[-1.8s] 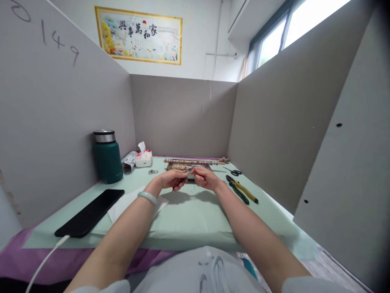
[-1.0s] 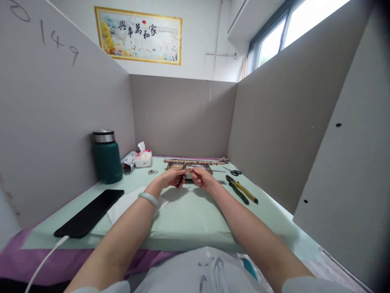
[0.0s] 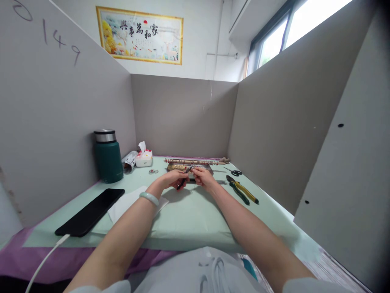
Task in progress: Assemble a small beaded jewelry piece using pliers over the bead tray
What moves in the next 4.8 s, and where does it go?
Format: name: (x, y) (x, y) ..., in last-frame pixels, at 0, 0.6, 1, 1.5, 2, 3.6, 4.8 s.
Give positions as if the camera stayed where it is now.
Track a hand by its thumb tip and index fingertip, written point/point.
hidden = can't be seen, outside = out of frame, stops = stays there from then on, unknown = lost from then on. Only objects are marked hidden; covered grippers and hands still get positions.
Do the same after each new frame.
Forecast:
left hand: (191, 176)/(188, 181) (191, 175)/(188, 181) (190, 176)/(187, 182) (187, 175)/(187, 181) (191, 174)/(189, 181) (185, 175)/(183, 171) (188, 174)/(186, 175)

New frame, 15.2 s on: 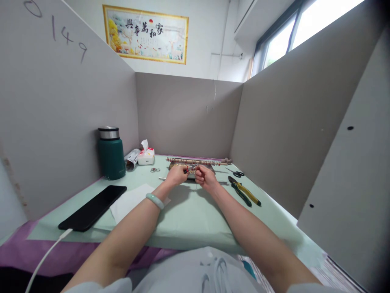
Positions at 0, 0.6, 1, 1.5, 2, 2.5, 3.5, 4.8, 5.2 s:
left hand: (189, 172)/(189, 173) (189, 173)/(189, 172) (188, 173)/(188, 173) (188, 173)/(188, 174) (190, 174)/(189, 175) (190, 175)/(189, 177) (196, 176)/(194, 182) (194, 173)/(192, 182) (193, 172)/(191, 181)

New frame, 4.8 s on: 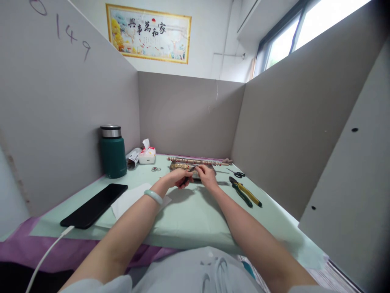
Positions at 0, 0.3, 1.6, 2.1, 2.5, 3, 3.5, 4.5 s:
left hand: (195, 173)/(192, 182) (194, 172)/(191, 181) (189, 174)/(186, 177) (190, 173)/(187, 175) (191, 174)/(188, 176) (191, 174)/(189, 175) (194, 172)/(192, 177) (194, 175)/(192, 178)

